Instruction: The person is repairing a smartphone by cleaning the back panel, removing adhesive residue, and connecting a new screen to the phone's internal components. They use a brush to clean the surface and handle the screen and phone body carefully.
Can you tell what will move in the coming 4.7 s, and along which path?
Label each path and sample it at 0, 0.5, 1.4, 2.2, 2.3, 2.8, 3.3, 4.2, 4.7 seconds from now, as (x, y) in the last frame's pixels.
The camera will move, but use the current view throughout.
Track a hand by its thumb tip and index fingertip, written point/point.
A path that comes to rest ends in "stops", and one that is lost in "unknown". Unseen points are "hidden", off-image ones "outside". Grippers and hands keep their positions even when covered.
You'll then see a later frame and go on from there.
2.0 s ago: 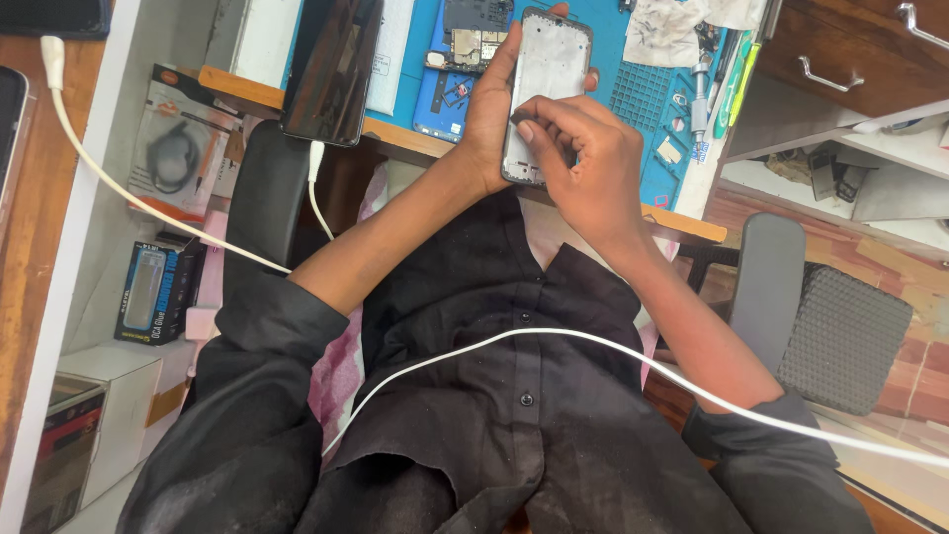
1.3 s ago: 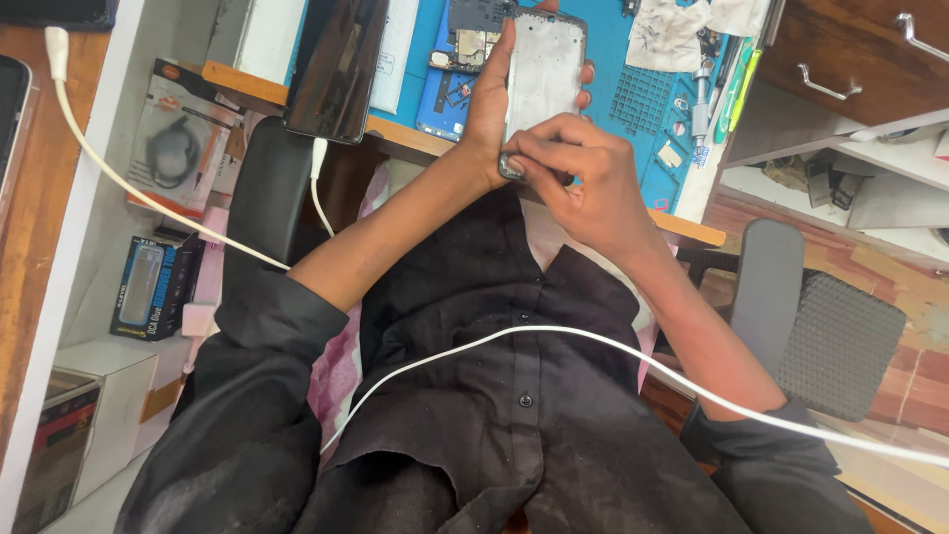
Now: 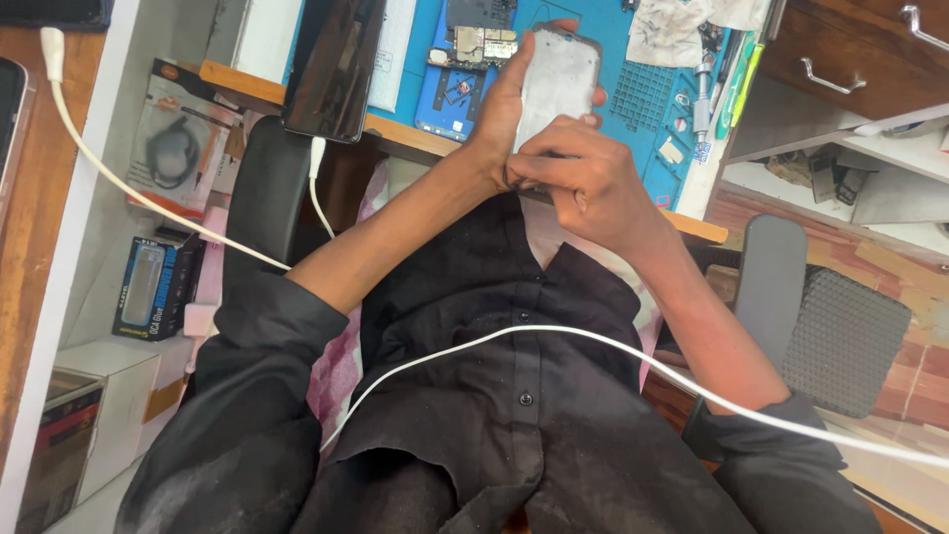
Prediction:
phone frame with silver inner plate: (555, 107) (575, 119) (569, 123) (563, 131) (562, 135) (561, 117) (560, 113) (561, 118) (565, 126)
small dark scraper blade: (509, 171) (515, 165) (500, 196) (509, 184) (513, 184) (518, 175) (507, 180) (504, 184) (508, 177)
left hand: (524, 32)/(574, 27) (566, 36)/(621, 38) (562, 41)/(620, 48) (556, 56)/(598, 67) (557, 55)/(597, 67) (547, 39)/(591, 43) (542, 35)/(590, 39) (549, 38)/(598, 45) (557, 46)/(609, 52)
right hand: (550, 175)/(513, 170) (528, 173)/(524, 152) (514, 202)/(504, 181) (527, 187)/(515, 170) (528, 189)/(518, 173) (531, 172)/(523, 157) (536, 170)/(509, 161) (534, 180)/(506, 164) (522, 180)/(518, 162)

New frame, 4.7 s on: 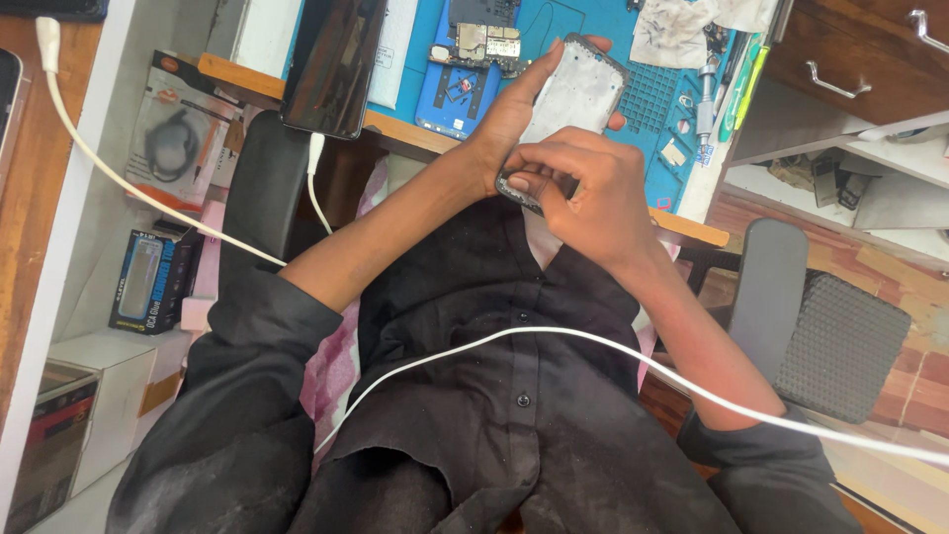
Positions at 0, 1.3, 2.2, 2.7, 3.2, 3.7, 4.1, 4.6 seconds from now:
phone frame with silver inner plate: (564, 123) (557, 111) (610, 49) (617, 66) (633, 126) (634, 136) stops
small dark scraper blade: (506, 175) (501, 179) (715, 43) (694, 49) (604, 86) (597, 86) (587, 95) (594, 101)
left hand: (556, 42)/(609, 48) (541, 29)/(592, 29) (584, 65)/(606, 35) (618, 126)/outside (627, 181)/(633, 63) (617, 193)/(626, 88) (617, 193)/(620, 88) (616, 192)/(629, 103)
right hand: (520, 178)/(516, 159) (515, 179)/(508, 164) (706, 50)/(713, 37) (688, 58)/(699, 45) (610, 97)/(619, 69) (603, 100)/(615, 78) (596, 104)/(600, 80) (600, 113)/(607, 96)

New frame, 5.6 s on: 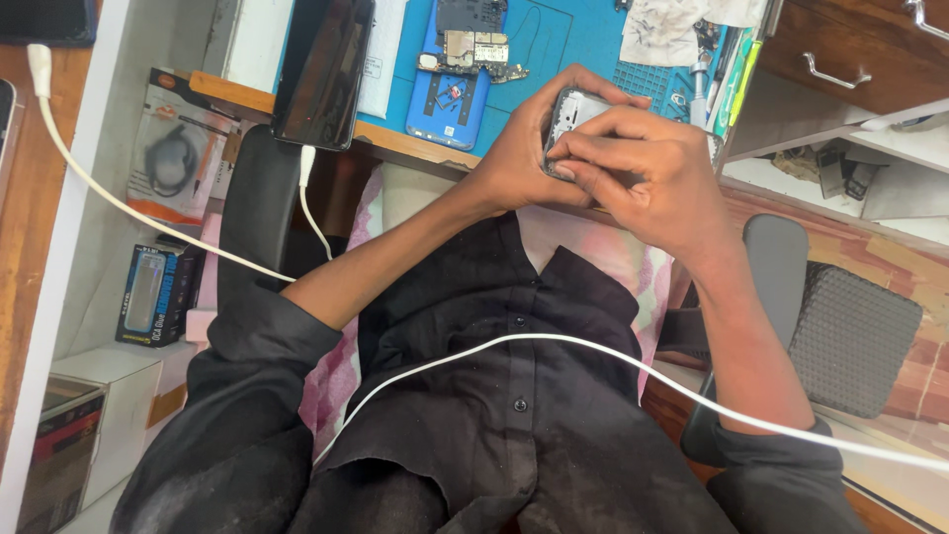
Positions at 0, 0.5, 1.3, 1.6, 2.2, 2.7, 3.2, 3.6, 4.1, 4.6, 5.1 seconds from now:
phone frame with silver inner plate: (605, 136) (602, 134) (600, 133) (599, 134) (591, 137) (595, 130) (595, 134) (594, 136) (581, 135) (583, 134) (596, 145)
small dark scraper blade: (552, 162) (559, 144) (551, 144) (562, 133) (544, 157) (549, 149) (550, 143) (547, 145) (542, 165) (540, 160) (558, 138)
left hand: (598, 195)/(611, 112) (598, 197)/(611, 104) (591, 196)/(619, 103) (599, 199)/(615, 107) (583, 205)/(611, 113) (582, 197)/(611, 113) (581, 198)/(612, 112) (583, 198)/(613, 109) (581, 205)/(604, 129) (582, 204)/(605, 121) (589, 204)/(617, 110)
right hand: (568, 167)/(561, 150) (570, 151)/(569, 130) (569, 149)/(567, 126) (571, 142)/(575, 116) (564, 158)/(556, 144) (557, 154)/(559, 135) (558, 153)/(564, 127) (555, 151)/(558, 124) (559, 170)/(547, 154) (554, 165)/(546, 146) (565, 144)/(568, 117)

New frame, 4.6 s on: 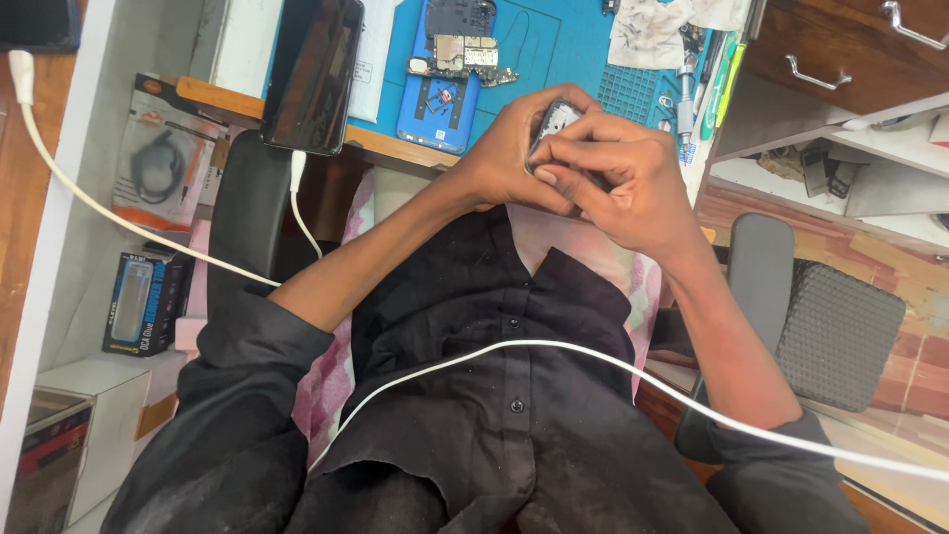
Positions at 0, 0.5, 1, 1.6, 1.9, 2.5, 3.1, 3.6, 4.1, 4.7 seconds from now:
phone frame with silver inner plate: (575, 139) (588, 150) (596, 159) (588, 161) (582, 160) (579, 153) (585, 157) (577, 156) (575, 141) (571, 141)
small dark scraper blade: (534, 166) (551, 144) (576, 106) (562, 117) (553, 133) (556, 132) (570, 109) (552, 126) (535, 159) (537, 168)
left hand: (575, 209)/(597, 127) (582, 209)/(609, 116) (594, 216)/(612, 115) (585, 211)/(599, 130) (584, 211)/(602, 133) (580, 207)/(606, 121) (587, 214)/(609, 110) (582, 211)/(599, 131) (578, 208)/(601, 114) (577, 211)/(605, 124)
right hand: (547, 171)/(539, 152) (558, 150)/(561, 124) (581, 118)/(593, 93) (571, 123)/(576, 99) (560, 137)/(565, 116) (565, 136)/(568, 114) (577, 119)/(590, 91) (562, 135)/(564, 109) (545, 163)/(544, 149) (565, 163)/(545, 150)

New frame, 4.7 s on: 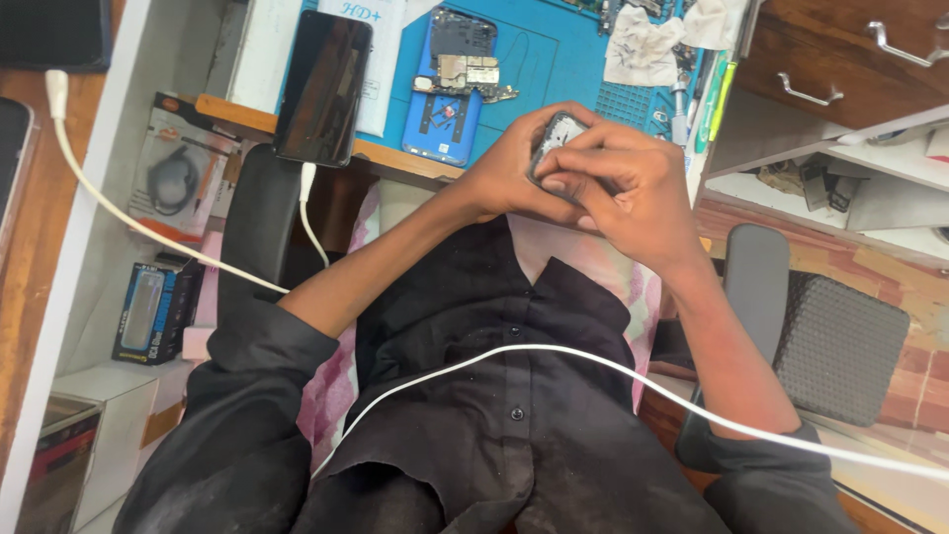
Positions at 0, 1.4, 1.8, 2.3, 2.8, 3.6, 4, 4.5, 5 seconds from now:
phone frame with silver inner plate: (572, 153) (569, 194) (565, 194) (566, 192) (568, 190) (563, 188) (558, 187) stops
small dark scraper blade: (540, 178) (610, 112) (595, 122) (591, 113) (598, 106) (576, 127) (561, 143) (556, 148) (547, 147)
left hand: (578, 220)/(605, 136) (568, 118)/(623, 105) (574, 115)/(631, 119) (573, 109)/(622, 162) (570, 113)/(623, 160) (564, 107)/(619, 107) (562, 107)/(614, 112) (558, 109)/(606, 117) (552, 109)/(594, 113)
right hand: (566, 174)/(547, 161) (615, 122)/(622, 94) (600, 132)/(601, 114) (594, 124)/(601, 100) (600, 112)/(606, 91) (582, 137)/(584, 117) (568, 151)/(571, 131) (564, 159)/(566, 141) (553, 158)/(554, 138)

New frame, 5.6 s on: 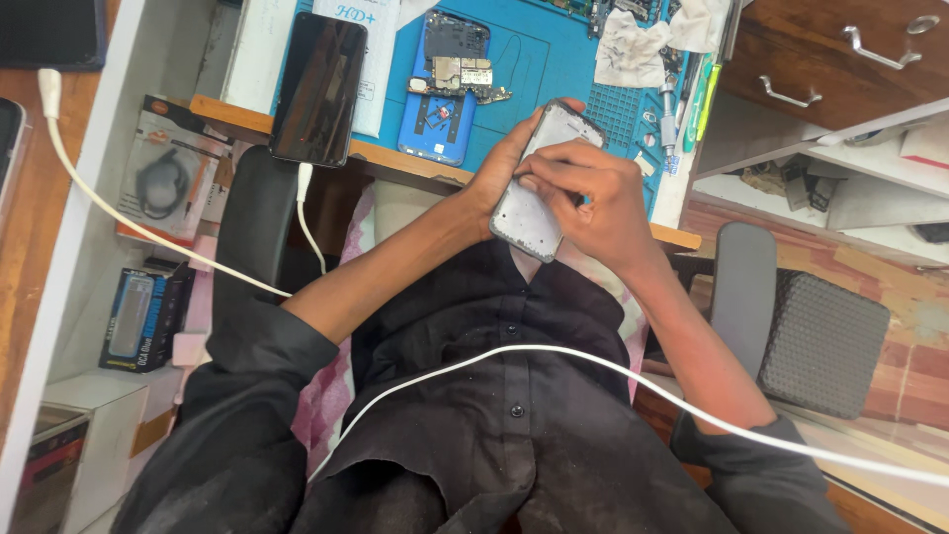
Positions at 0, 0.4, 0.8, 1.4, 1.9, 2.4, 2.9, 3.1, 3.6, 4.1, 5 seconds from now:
small dark scraper blade: (519, 175) (591, 109) (586, 109) (572, 111) (564, 116) (577, 108) (578, 105) (575, 106) (569, 108) (531, 151) (505, 181)
left hand: (541, 108)/(581, 111) (550, 108)/(609, 146) (550, 110)/(610, 152) (550, 111)/(602, 163) (548, 110)/(601, 163) (548, 112)/(603, 162) (549, 110)/(603, 162) (549, 111)/(603, 157) (551, 108)/(606, 150) (539, 108)/(585, 112) (523, 97)/(564, 100)
right hand: (528, 180)/(524, 167) (592, 118)/(593, 94) (589, 122)/(597, 96) (576, 124)/(581, 101) (568, 127)/(573, 105) (579, 117)/(585, 96) (579, 114)/(586, 95) (578, 116)/(585, 97) (573, 120)/(580, 96) (536, 161)/(539, 139) (514, 189)/(512, 176)

